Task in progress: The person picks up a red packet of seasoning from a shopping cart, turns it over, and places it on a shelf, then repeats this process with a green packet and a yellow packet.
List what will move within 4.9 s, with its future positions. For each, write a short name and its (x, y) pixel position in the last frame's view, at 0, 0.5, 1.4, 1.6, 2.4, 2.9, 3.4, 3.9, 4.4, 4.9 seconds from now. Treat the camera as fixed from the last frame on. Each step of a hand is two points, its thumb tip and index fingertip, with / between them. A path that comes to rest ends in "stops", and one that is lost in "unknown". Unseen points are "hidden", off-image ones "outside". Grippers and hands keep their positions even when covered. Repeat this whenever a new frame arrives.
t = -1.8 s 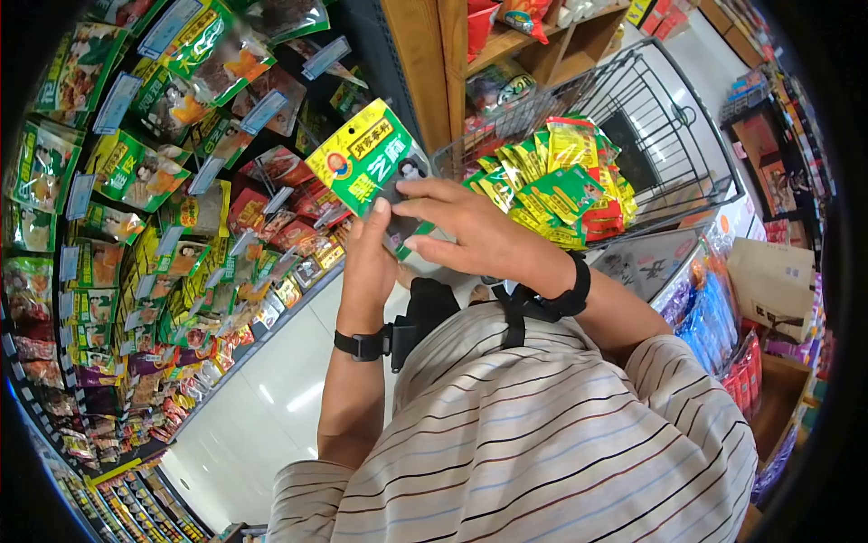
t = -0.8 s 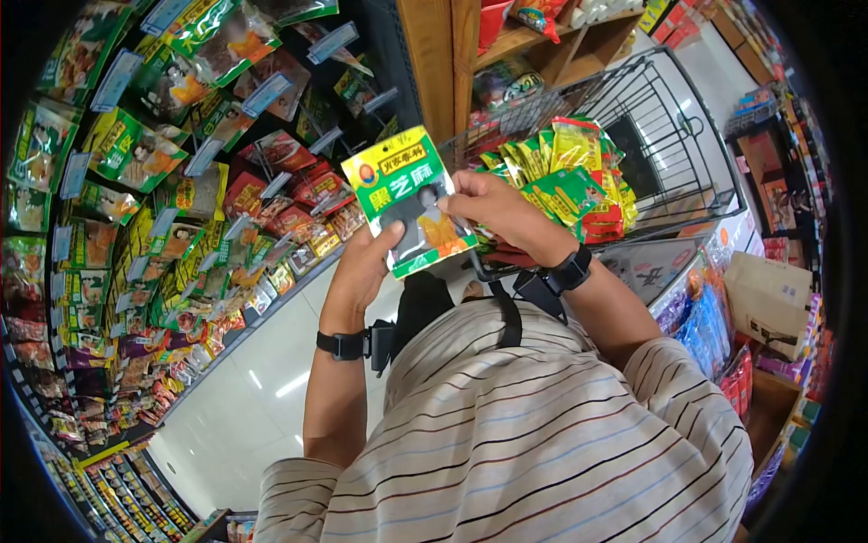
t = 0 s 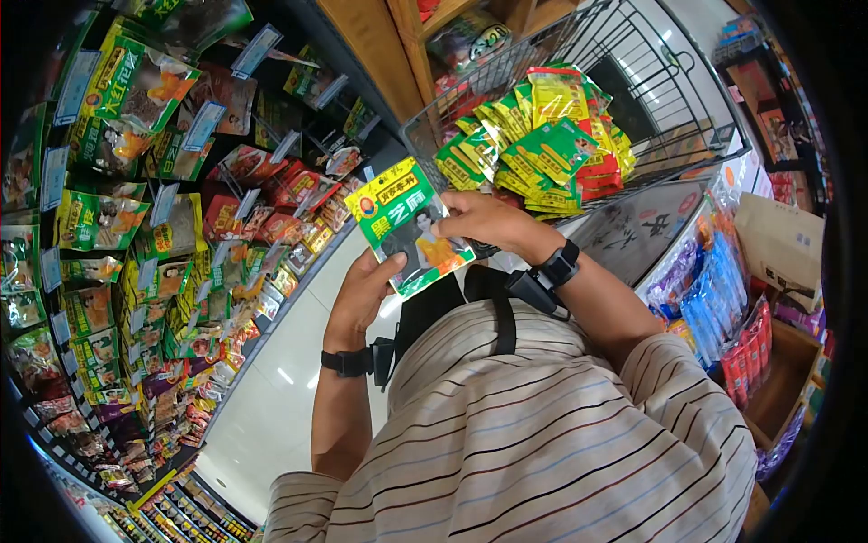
green and yellow black sesame packet: (410, 227) (397, 212) (380, 226) (382, 221) (376, 188) (380, 180) (377, 160) (374, 147) (374, 144) (374, 139)
left hand: (402, 255)/(407, 239) (393, 249)/(393, 230) (367, 246)/(369, 229) (369, 236)/(374, 224) (368, 186)/(373, 181) (372, 181)/(374, 177) (369, 162)/(370, 159) (370, 157)/(369, 150) (368, 150)/(367, 146) (367, 142)/(366, 140)
right hand: (433, 231)/(443, 229) (430, 222)/(417, 215) (404, 231)/(403, 234) (399, 222)/(396, 222) (395, 195)/(396, 194) (399, 188)/(398, 184) (398, 186)/(406, 178) (381, 162)/(386, 154) (381, 172)/(385, 165) (382, 174)/(384, 167)

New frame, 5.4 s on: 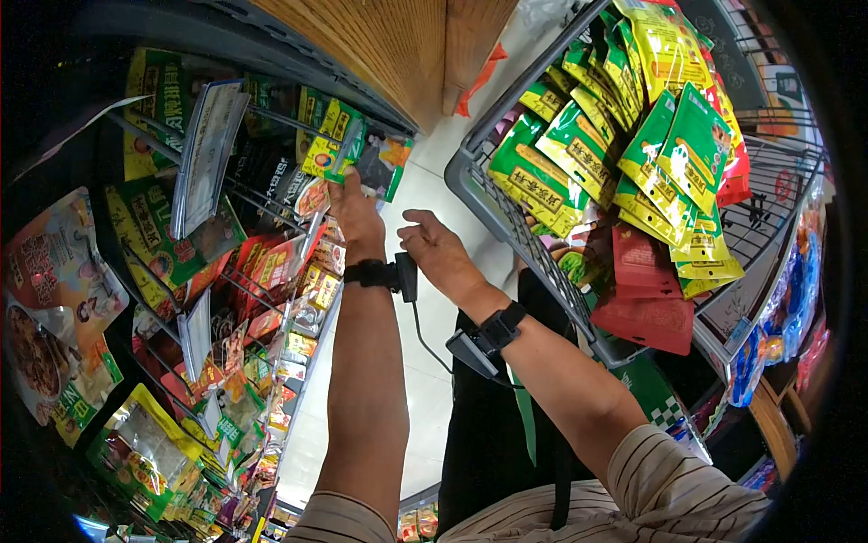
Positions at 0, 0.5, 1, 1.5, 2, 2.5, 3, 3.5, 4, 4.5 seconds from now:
green and yellow black sesame packet: (357, 149) (320, 134) hidden hidden hidden hidden hidden hidden hidden hidden
green and yellow black sesame packet: (696, 144) (696, 144) (696, 144) (696, 144) (696, 144) (695, 147) (689, 143) (700, 159) (794, 275) (769, 275)
left hand: (349, 169)/(344, 163) (353, 184)/(349, 175) (393, 276)/(407, 266) (355, 355)/(374, 334) (370, 405)/(395, 377) (493, 494)/(501, 450) (513, 532)/(520, 490) (527, 524)/(532, 480) outside/(672, 469) outside
right hand: (405, 238)/(403, 218) (422, 242)/(418, 229) (478, 343)/(461, 333) (641, 377)/(613, 363) (791, 257)/(778, 232) (746, 188)/(732, 177) (744, 174)/(728, 171) (762, 177)/(746, 172) unknown

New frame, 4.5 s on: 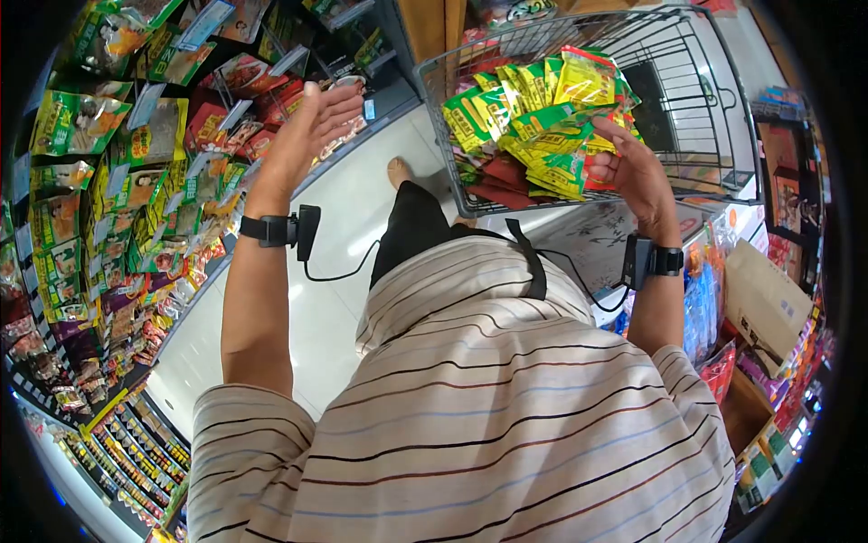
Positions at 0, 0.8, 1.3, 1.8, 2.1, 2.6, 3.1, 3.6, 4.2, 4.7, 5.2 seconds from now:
green and yellow black sesame packet: (559, 133) (584, 128) (552, 126) (528, 149) (529, 102) (529, 52) (516, 60) (461, 31) (464, 76) (463, 79) (475, 78)
left hand: (309, 83)/(352, 92) (399, 85)/(415, 83) (541, 154)/(554, 101) (527, 125)/(524, 120) (490, 38)/(498, 56) (512, 100)/(519, 83) (488, 110)/(494, 89) (492, 92)/(504, 68) (461, 119)/(481, 85) (449, 125)/(473, 95) (465, 131)/(479, 98)
right hand: (618, 137)/(595, 124) (633, 133)/(607, 119) (626, 130)/(598, 111) (632, 134)/(614, 119) (600, 121)/(582, 125) (621, 94)/(590, 78) (600, 111)/(568, 93) (520, 172)/(516, 114) (547, 134)/(525, 111) (544, 139)/(524, 115) (559, 135)/(540, 114)

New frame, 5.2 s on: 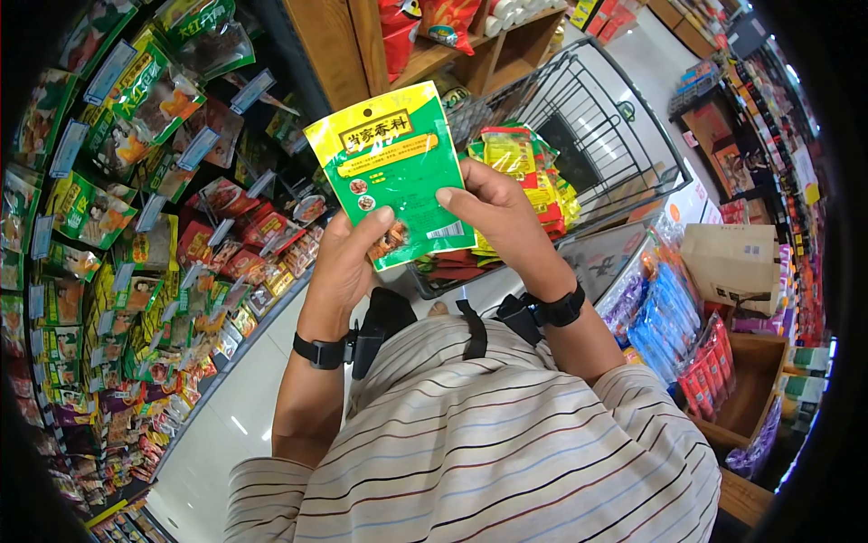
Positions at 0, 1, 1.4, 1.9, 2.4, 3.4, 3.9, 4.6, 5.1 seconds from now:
green and yellow black sesame packet: (395, 176) (392, 181) (394, 187) (393, 206) (395, 207) (350, 232) (337, 232) (341, 205) (339, 188)
left hand: (386, 211)/(393, 189) (388, 218)/(394, 201) (400, 231)/(403, 211) (390, 236)/(396, 222) (369, 232)/(370, 223) (337, 234)/(344, 229) (327, 229)/(330, 233) (335, 199)/(335, 209) (335, 193)/(331, 207)
right hand: (442, 195)/(431, 186) (436, 201)/(436, 201) (434, 204)/(434, 202) (414, 224)/(407, 206) (424, 230)/(417, 213) (379, 234)/(386, 239) (389, 234)/(388, 231) (372, 245)/(369, 240) (372, 254)/(368, 251)

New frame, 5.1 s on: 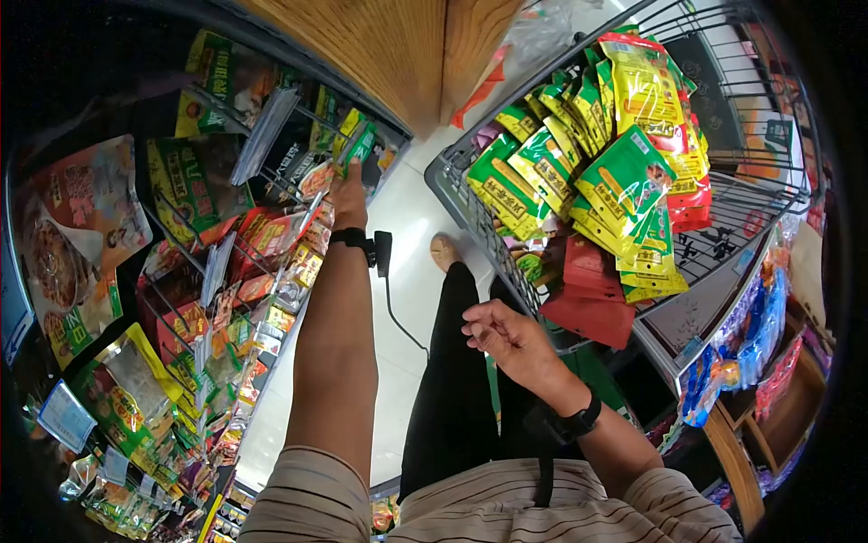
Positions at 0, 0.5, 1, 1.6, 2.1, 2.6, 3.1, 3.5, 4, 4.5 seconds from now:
green and yellow black sesame packet: (358, 144) (356, 139) (354, 138) (352, 141) (350, 143) (346, 146) (330, 135) hidden hidden hidden
left hand: (354, 159)/(352, 175) (350, 152)/(352, 159) (350, 162)/(349, 153) (345, 165)/(337, 149) (346, 164)/(343, 150) (352, 174)/(347, 158) (337, 150)/(331, 151) (326, 154)/(339, 147) (389, 206)/(402, 213) (415, 321)/(418, 310)
right hand: (481, 331)/(469, 319) (479, 328)/(469, 316) (472, 325)/(463, 314) (475, 322)/(464, 311) (470, 320)/(462, 313) (468, 320)/(460, 309) (458, 313)/(450, 307) (469, 322)/(457, 306) (675, 216)/(665, 202) (663, 175)/(662, 184)

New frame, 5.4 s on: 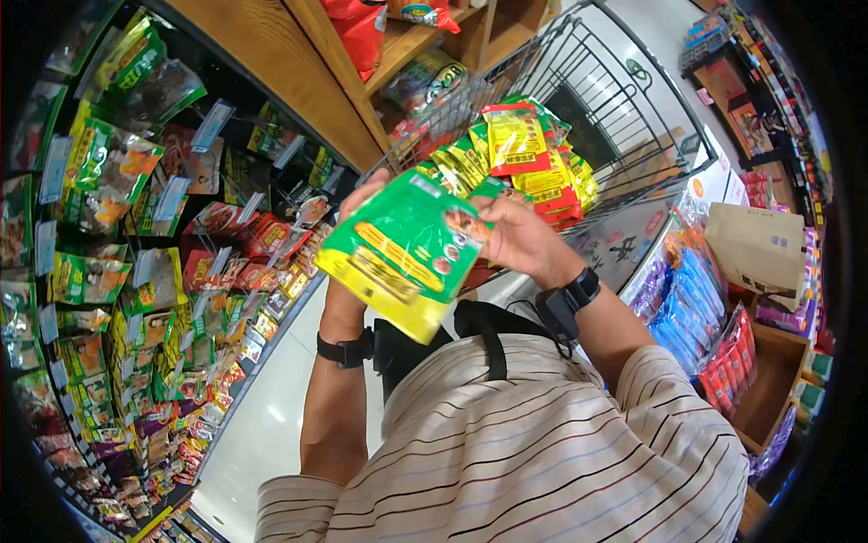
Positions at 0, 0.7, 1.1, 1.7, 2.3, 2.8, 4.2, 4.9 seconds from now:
green and yellow black sesame packet: (404, 252) (397, 243) (402, 245) (418, 247) (404, 256) (389, 257) (356, 256) (341, 272)
left hand: (399, 225)/(379, 186) (380, 268)/(385, 247) (393, 290)/(390, 263) (415, 298)/(412, 272) (388, 295)/(392, 270) (370, 294)/(371, 273) (350, 286)/(355, 266) (335, 301)/(339, 279)
right hand: (486, 209)/(469, 211) (446, 256)/(433, 259) (450, 268)/(437, 263) (461, 282)/(447, 272) (440, 288)/(427, 276) (420, 281)/(416, 277) (414, 271)/(402, 265) (386, 287)/(377, 275)

